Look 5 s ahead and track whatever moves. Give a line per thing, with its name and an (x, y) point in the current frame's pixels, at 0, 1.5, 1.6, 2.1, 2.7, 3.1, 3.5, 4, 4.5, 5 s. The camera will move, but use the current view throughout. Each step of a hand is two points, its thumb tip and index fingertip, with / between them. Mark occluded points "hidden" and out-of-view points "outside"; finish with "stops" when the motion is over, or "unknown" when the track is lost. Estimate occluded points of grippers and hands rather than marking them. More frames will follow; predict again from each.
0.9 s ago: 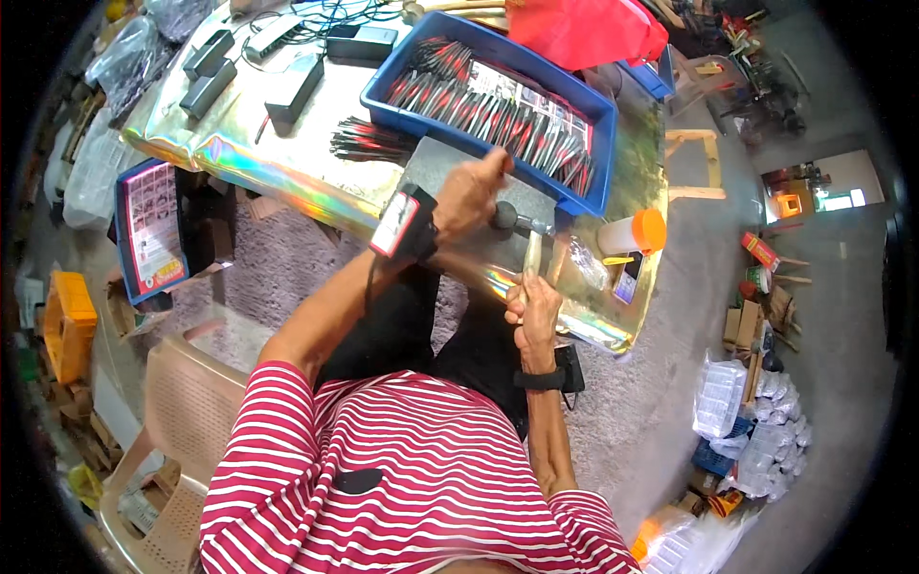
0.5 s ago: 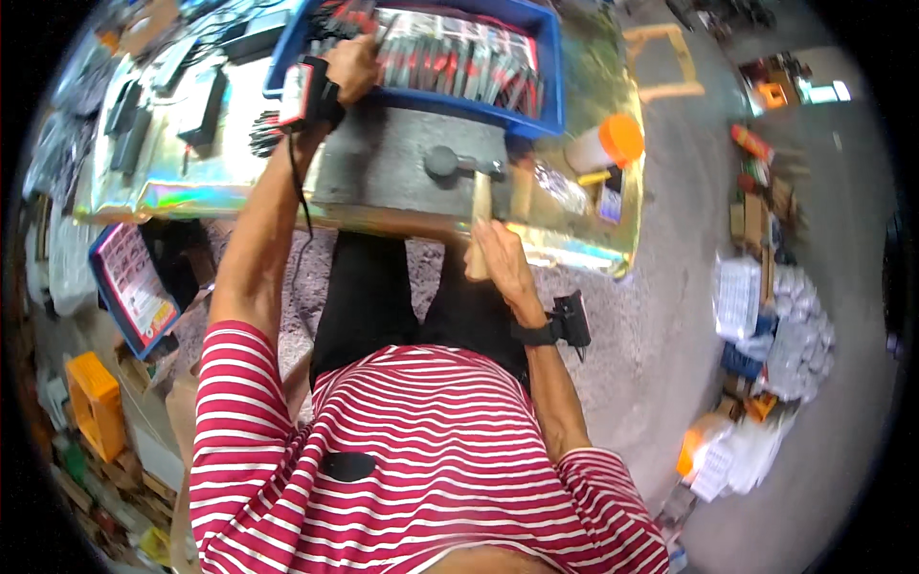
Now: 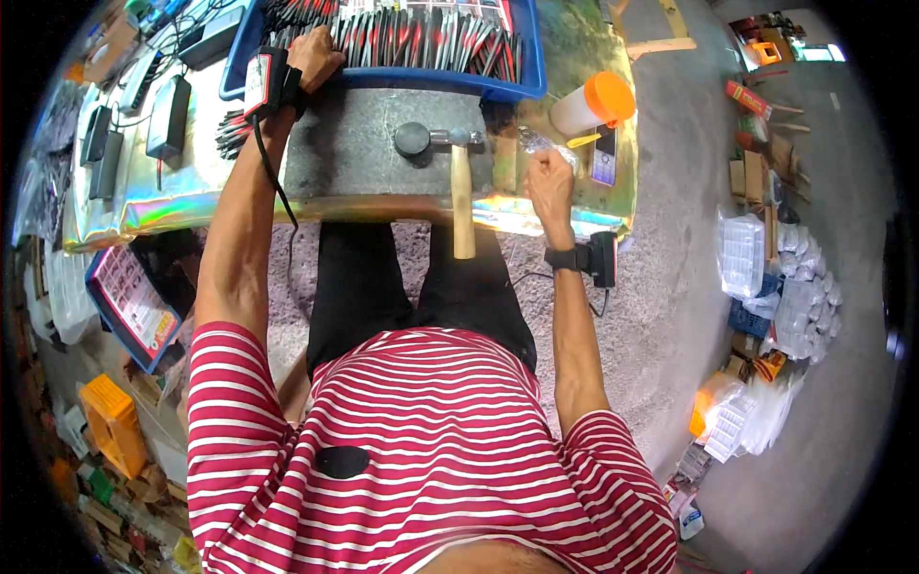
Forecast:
red and black metal tweezers: hidden (262, 147) (262, 147) (263, 156) (252, 164) (258, 168) (266, 151) (215, 181) (343, 194) (370, 199)
left hand: (338, 52)/(327, 44) (248, 156)/(247, 146) (249, 157)/(248, 148) (243, 166)/(244, 158) (235, 173)/(238, 165) (259, 162)/(261, 151) (280, 151)/(278, 149) (232, 166)/(237, 159) (351, 183)/(361, 178) (371, 189)/(388, 184)
right hand: (532, 159)/(530, 165) (529, 131)/(535, 136) (527, 133)/(532, 138) (521, 142)/(527, 145) (529, 148)/(530, 150) (525, 151)/(530, 152) (523, 152)/(528, 147) (490, 144)/(486, 141) (429, 187)/(424, 183) (431, 194)/(430, 191)

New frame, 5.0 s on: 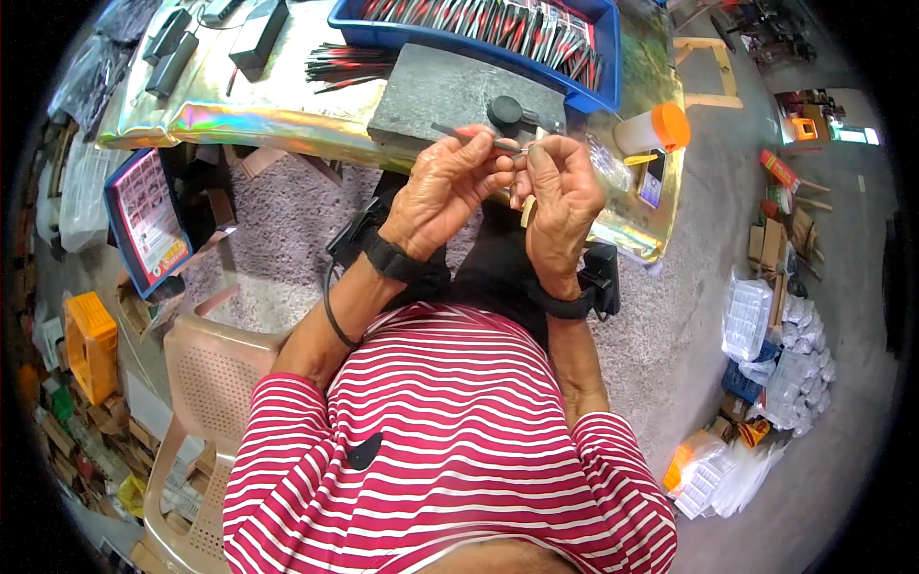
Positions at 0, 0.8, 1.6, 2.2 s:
red and black metal tweezers: (480, 139) (474, 140) (463, 121) (483, 91)
left hand: (478, 134)/(492, 136) (480, 133)/(488, 133) (489, 124)/(491, 123) (500, 107)/(504, 106)
right hand: (538, 150)/(534, 149) (531, 153)/(533, 155) (520, 149)/(518, 152) (516, 142)/(505, 128)

